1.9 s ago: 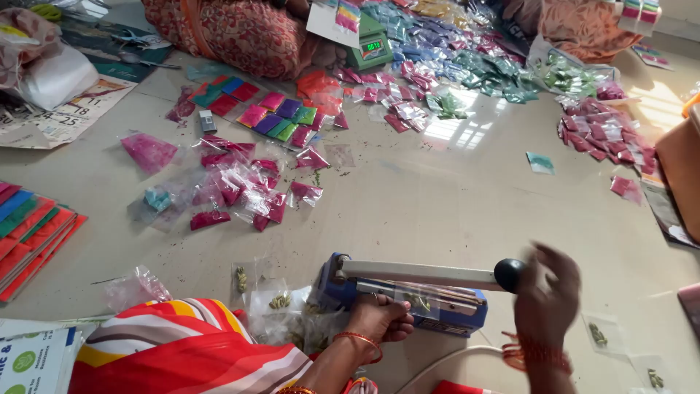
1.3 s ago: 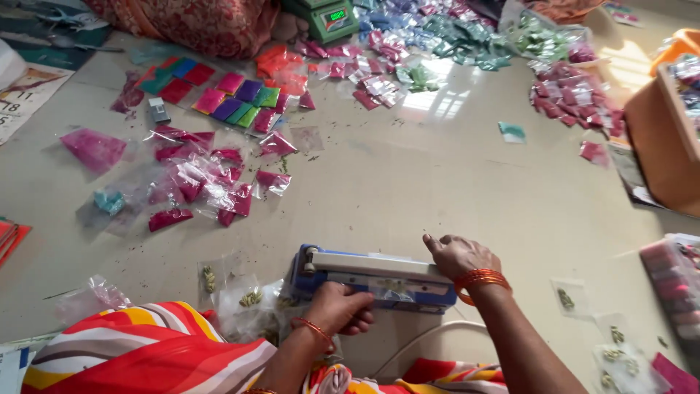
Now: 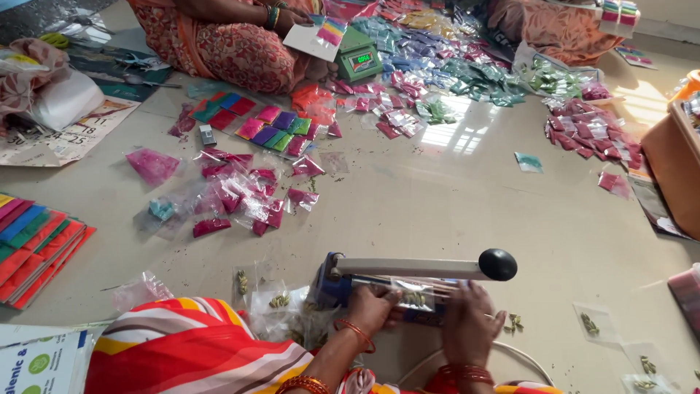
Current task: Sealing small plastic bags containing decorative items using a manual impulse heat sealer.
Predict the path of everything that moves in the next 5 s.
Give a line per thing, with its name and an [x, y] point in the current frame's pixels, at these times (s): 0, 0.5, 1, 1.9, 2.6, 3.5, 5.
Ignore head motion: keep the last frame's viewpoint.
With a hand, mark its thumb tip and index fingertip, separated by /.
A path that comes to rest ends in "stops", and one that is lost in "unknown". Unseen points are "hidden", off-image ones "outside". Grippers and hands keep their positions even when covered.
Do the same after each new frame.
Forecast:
small clear bag of green pods: hidden hidden [391, 319] [404, 332] [406, 328] [410, 317] [403, 286]
left hand: [398, 286]/[400, 294] [320, 294]/[314, 289] [375, 331]/[367, 308] [412, 336]/[413, 335] [412, 334]/[413, 330] [400, 307]/[399, 318] [379, 331]/[381, 334]
right hand: [454, 296]/[460, 282] [403, 322]/[413, 319] [410, 317]/[408, 316] [426, 318]/[423, 311] [429, 314]/[430, 316] [422, 308]/[425, 317] [462, 244]/[474, 240]

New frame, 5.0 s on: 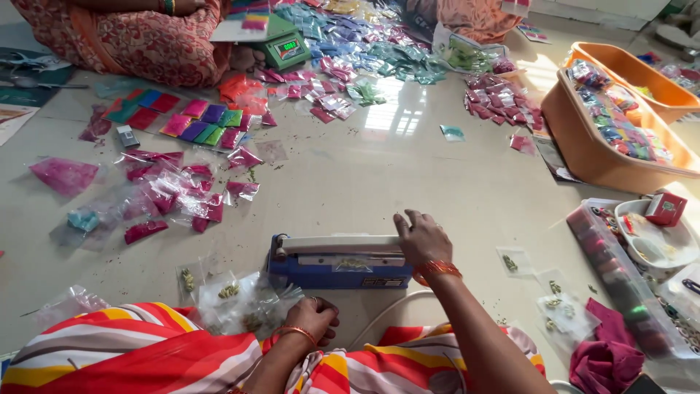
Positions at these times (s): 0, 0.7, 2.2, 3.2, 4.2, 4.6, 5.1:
small clear bag of green pods: [352, 264] [352, 264] [320, 272] hidden hidden hidden hidden
small clear bag of green pods: [512, 263] [512, 263] [372, 308] [355, 279] [352, 261] stops
left hand: [335, 311]/[337, 313] [330, 321]/[327, 327] [354, 293]/[332, 264] [351, 281]/[346, 287] [338, 304]/[337, 302] [322, 305]/[323, 303] [330, 308]/[330, 302]
right hand: [400, 217]/[411, 213] [518, 266]/[538, 271] [394, 294]/[390, 290] [460, 230]/[451, 233] [386, 209]/[405, 209] [506, 246]/[513, 245] [556, 306]/[581, 338]

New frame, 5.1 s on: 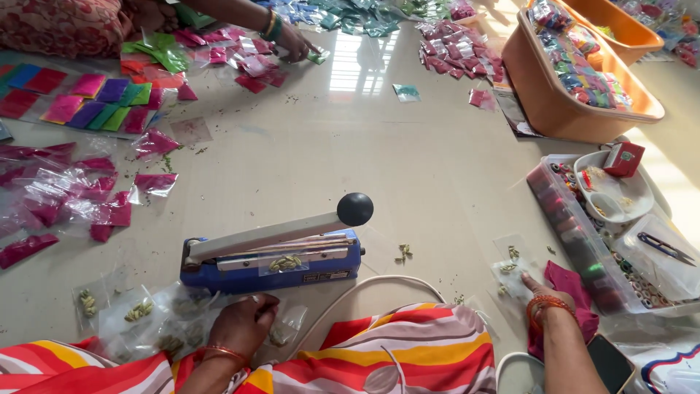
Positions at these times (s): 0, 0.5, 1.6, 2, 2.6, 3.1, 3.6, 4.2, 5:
bunch of clear bags of green pods: [511, 279] [495, 275] [291, 342] [301, 305] stops
small clear bag of green pods: [512, 251] [512, 251] [512, 251] [508, 250] [505, 249] [494, 245] [375, 388] [212, 329] [214, 343]
left hand: [273, 309]/[274, 302] [284, 319]/[291, 308] [279, 259]/[280, 269] [270, 268]/[275, 273] [172, 312]/[160, 287] [190, 295]/[187, 280] [366, 342]/[372, 333] [195, 299]/[205, 293] [217, 301]/[226, 299]
right hand: [523, 273]/[548, 303] [519, 280]/[535, 297] [324, 295]/[311, 292] [472, 235]/[469, 232] [506, 255]/[514, 276] [509, 248]/[517, 250] [455, 315]/[458, 294] [476, 312]/[484, 313] [504, 280]/[499, 278]

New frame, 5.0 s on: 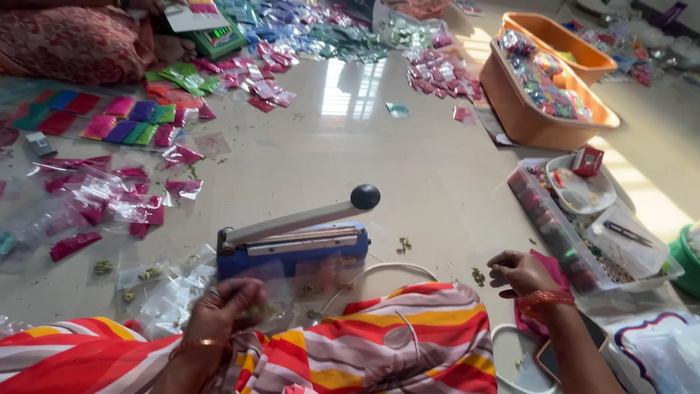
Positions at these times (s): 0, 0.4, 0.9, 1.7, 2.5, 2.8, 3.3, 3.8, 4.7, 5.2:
small clear bag of green pods: [260, 309] [314, 324] [394, 346] [370, 356] [364, 356] [362, 357] [358, 360] [339, 377] hidden hidden
small clear bag of green pods: [479, 277] [452, 282] [393, 336] [368, 313] [363, 308] [365, 310] [367, 316] [367, 323] [352, 318] [355, 305]
left hand: [248, 289]/[254, 288] [355, 365]/[358, 342] [387, 338]/[383, 330] [360, 318]/[358, 299] [359, 311]/[355, 296] [358, 314]/[355, 299] [363, 324]/[359, 304] [369, 334]/[364, 301] [362, 323]/[364, 294] [354, 297]/[361, 295]
right hand: [496, 270]/[491, 269] [475, 266]/[467, 267] [493, 299]/[485, 299] [574, 334]/[577, 334] outside outside [523, 339]/[524, 338] [408, 299]/[402, 292] [391, 291]/[389, 282] [390, 287]/[381, 282]

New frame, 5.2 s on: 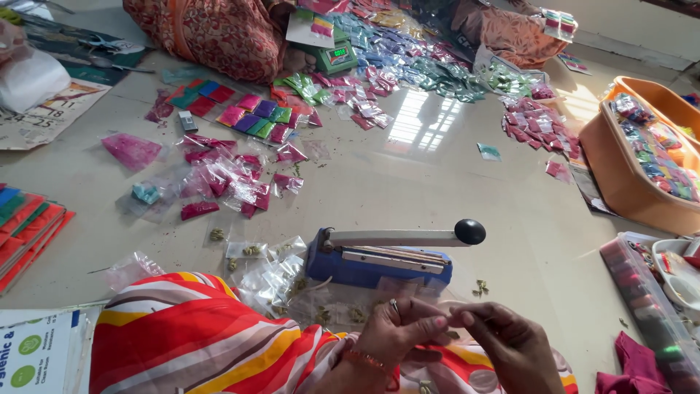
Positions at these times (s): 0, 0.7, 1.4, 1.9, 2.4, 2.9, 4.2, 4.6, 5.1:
small clear bag of green pods: [446, 326] [394, 290] [397, 277] [397, 274] [398, 272] [398, 272] hidden hidden hidden
small clear bag of green pods: hidden hidden hidden hidden hidden hidden [383, 308] [393, 297] [393, 294]
left hand: [438, 319]/[441, 319] [387, 282]/[382, 282] [390, 279]/[387, 287] [392, 279]/[390, 285] [375, 294]/[374, 296] [357, 298]/[357, 295] [357, 294]/[358, 281] [389, 297]/[387, 293] [381, 283]/[382, 286]
right hand: [469, 319]/[458, 310] [406, 287]/[406, 287] [418, 270]/[422, 280] [429, 231]/[444, 214] [428, 232]/[442, 237] [453, 241]/[466, 222] [405, 303]/[405, 300] [403, 292]/[403, 282] [406, 284]/[409, 289]

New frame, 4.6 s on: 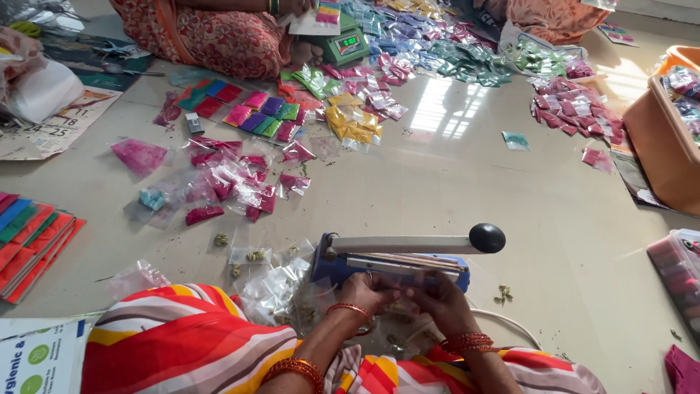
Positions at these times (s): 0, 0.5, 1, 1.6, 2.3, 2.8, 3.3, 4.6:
small clear bag of green pods: [402, 295] [404, 292] [404, 288] [411, 281] [403, 268] [403, 268] [396, 264] hidden
small clear bag of green pods: [444, 388] [444, 388] [444, 388] [444, 388] [444, 388] [444, 388] hidden [428, 376]
left hand: [398, 295]/[397, 292] [391, 280]/[392, 284] [390, 279]/[391, 288] [394, 276]/[394, 283] [370, 273]/[372, 282] [377, 270]/[376, 277] [380, 256]/[385, 273] outside/[405, 357]
right hand: [414, 290]/[414, 280] [418, 282]/[421, 286] [420, 278]/[422, 282] [524, 227]/[524, 228] [441, 226]/[451, 233] [461, 251]/[472, 224] [389, 286]/[387, 254] [444, 376]/[435, 368]

